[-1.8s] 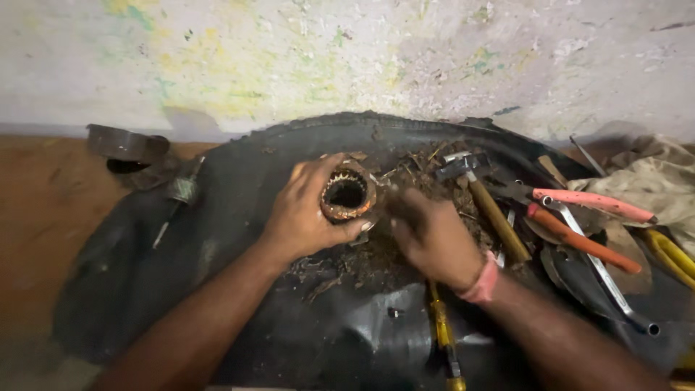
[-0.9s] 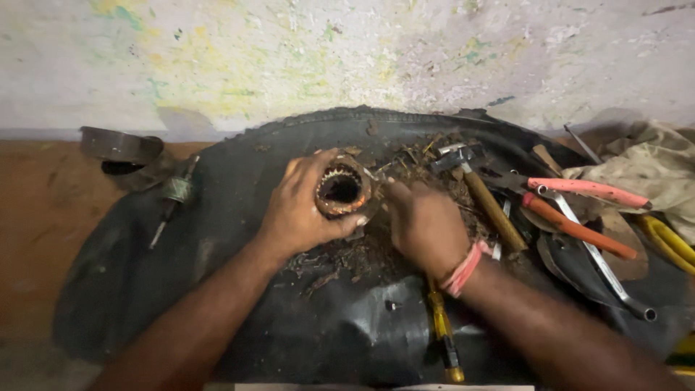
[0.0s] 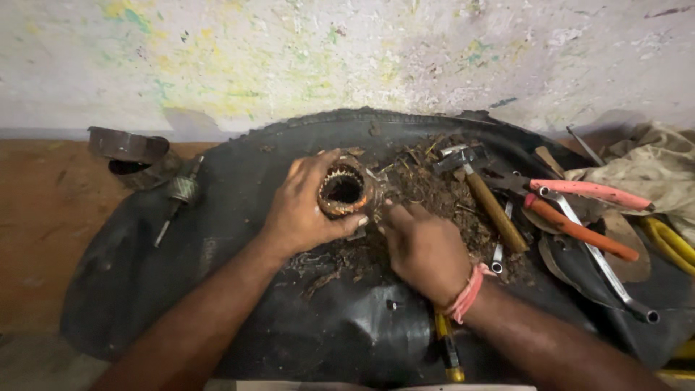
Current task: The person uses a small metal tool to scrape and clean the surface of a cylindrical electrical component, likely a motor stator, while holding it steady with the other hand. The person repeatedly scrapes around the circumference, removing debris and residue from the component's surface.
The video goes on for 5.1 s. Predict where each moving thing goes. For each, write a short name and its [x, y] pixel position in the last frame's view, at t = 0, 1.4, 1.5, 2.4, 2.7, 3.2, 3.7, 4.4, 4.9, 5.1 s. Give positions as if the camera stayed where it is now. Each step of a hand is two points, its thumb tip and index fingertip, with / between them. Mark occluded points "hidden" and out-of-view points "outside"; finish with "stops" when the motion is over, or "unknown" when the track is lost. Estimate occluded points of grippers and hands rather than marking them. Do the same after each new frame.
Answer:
small metal scraping tool: hidden hidden hidden [390, 167] [386, 182] [379, 176] [377, 181] [382, 180] [381, 186] [385, 198]
right hand: [388, 226]/[386, 213] [390, 172]/[386, 165] [389, 175]/[385, 171] [397, 180]/[395, 159] [387, 188]/[378, 177] [384, 186]/[379, 168] [385, 195]/[378, 176] [384, 196]/[379, 183] [391, 203]/[374, 186] [388, 216]/[381, 199]

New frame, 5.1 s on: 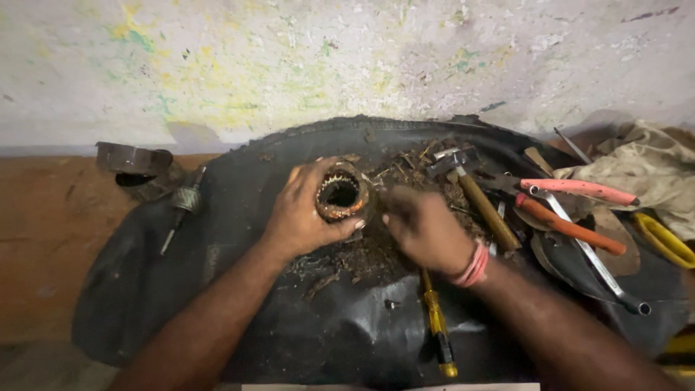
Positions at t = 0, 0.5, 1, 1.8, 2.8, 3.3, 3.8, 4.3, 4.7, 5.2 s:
small metal scraping tool: [384, 201] [424, 192] [381, 177] [390, 180] hidden hidden [401, 176] [386, 180] [400, 175] [419, 168]
right hand: [388, 219]/[380, 202] [429, 177]/[419, 163] [399, 184]/[382, 167] [393, 194]/[389, 177] [403, 215]/[403, 207] [404, 209]/[402, 205] [409, 181]/[409, 175] [392, 195]/[387, 180] [391, 181]/[385, 173] [427, 184]/[427, 168]

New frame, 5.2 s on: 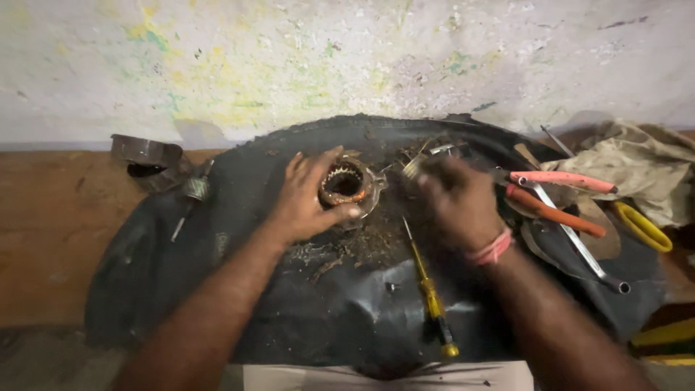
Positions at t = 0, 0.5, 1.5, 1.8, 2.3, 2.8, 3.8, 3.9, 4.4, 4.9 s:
copper-wound motor stator: [347, 186] [340, 191] [333, 192] [346, 189] [353, 189] [357, 191] [360, 191] [360, 190] [358, 192] [352, 193]
small metal scraping tool: [417, 166] [420, 168] [417, 175] [417, 175] [395, 166] [383, 169] hidden hidden [389, 170] [375, 172]
left hand: [357, 214]/[338, 149] [344, 183]/[357, 150] [325, 175]/[319, 168] [339, 179]/[325, 170] [360, 189]/[342, 135] [370, 217]/[352, 156] [377, 217]/[355, 157] [378, 216]/[356, 155] [373, 217]/[353, 157] [365, 220]/[349, 159]
right hand: [424, 180]/[424, 166] [425, 176]/[425, 162] [423, 177]/[425, 171] [422, 179]/[429, 174] [403, 167]/[397, 152] [386, 174]/[391, 164] [401, 194]/[408, 191] [407, 177]/[411, 171] [397, 169]/[396, 163] [385, 174]/[385, 167]

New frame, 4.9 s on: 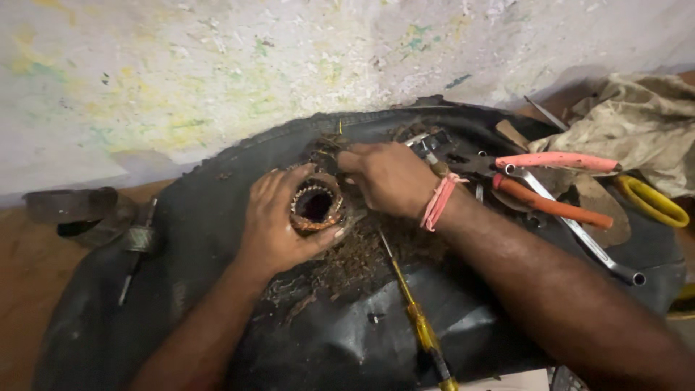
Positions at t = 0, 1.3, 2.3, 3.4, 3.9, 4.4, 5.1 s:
small metal scraping tool: [341, 176] [347, 193] [342, 182] [331, 167] [337, 173] [364, 164] [335, 174]
right hand: [352, 177]/[351, 170] [362, 199]/[365, 199] [356, 182]/[359, 184] [341, 170]/[335, 162] [355, 188]/[357, 185] [368, 163]/[375, 158] [358, 188]/[359, 187]

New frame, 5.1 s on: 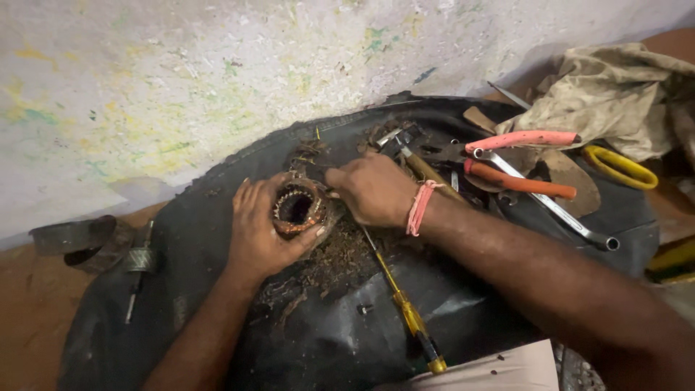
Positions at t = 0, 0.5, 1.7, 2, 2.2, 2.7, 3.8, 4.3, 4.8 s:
copper-wound motor stator: [299, 209] [294, 210] [272, 217] [271, 220] [274, 218] [278, 216] [225, 248] stops
small metal scraping tool: [319, 179] [352, 159] [360, 190] hidden hidden hidden [374, 191] [414, 159] [358, 213]
left hand: [319, 229]/[284, 176] [329, 229]/[289, 174] [340, 212]/[307, 160] [338, 211]/[302, 160] [338, 211]/[304, 160] [335, 207]/[300, 158] [381, 226]/[356, 177] [389, 214]/[383, 202] [368, 240]/[357, 195]
right hand: [342, 190]/[343, 189] [362, 162]/[366, 151] [368, 185]/[370, 184] [367, 182]/[370, 183] [368, 185]/[367, 183] [361, 188]/[365, 189] [393, 205]/[385, 163] [428, 172]/[427, 148] [367, 227]/[363, 191]

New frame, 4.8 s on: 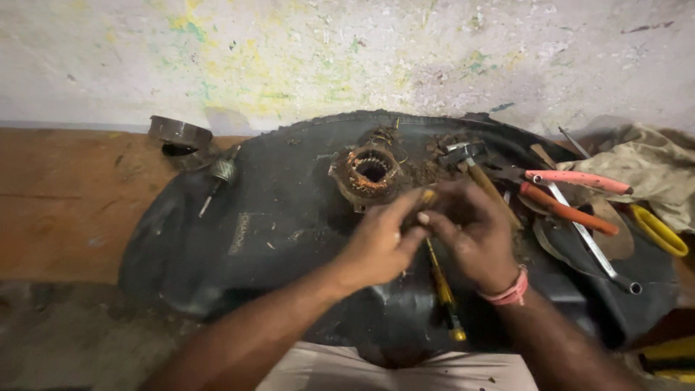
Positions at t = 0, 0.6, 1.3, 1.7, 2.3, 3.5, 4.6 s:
small metal scraping tool: [424, 204] [328, 167] [350, 158] [336, 173] [349, 158] [312, 170] [335, 164]
left hand: [428, 227]/[429, 189] [322, 167]/[320, 165] [352, 164]/[346, 150] [344, 188]/[333, 171] [349, 178]/[351, 167] [326, 190]/[322, 183] [343, 167]/[335, 156]
right hand: [426, 219]/[434, 188] [372, 232]/[377, 176] [373, 229]/[381, 181] [374, 228]/[382, 183] [380, 229]/[382, 183] [375, 226]/[379, 181] [372, 227]/[377, 182]

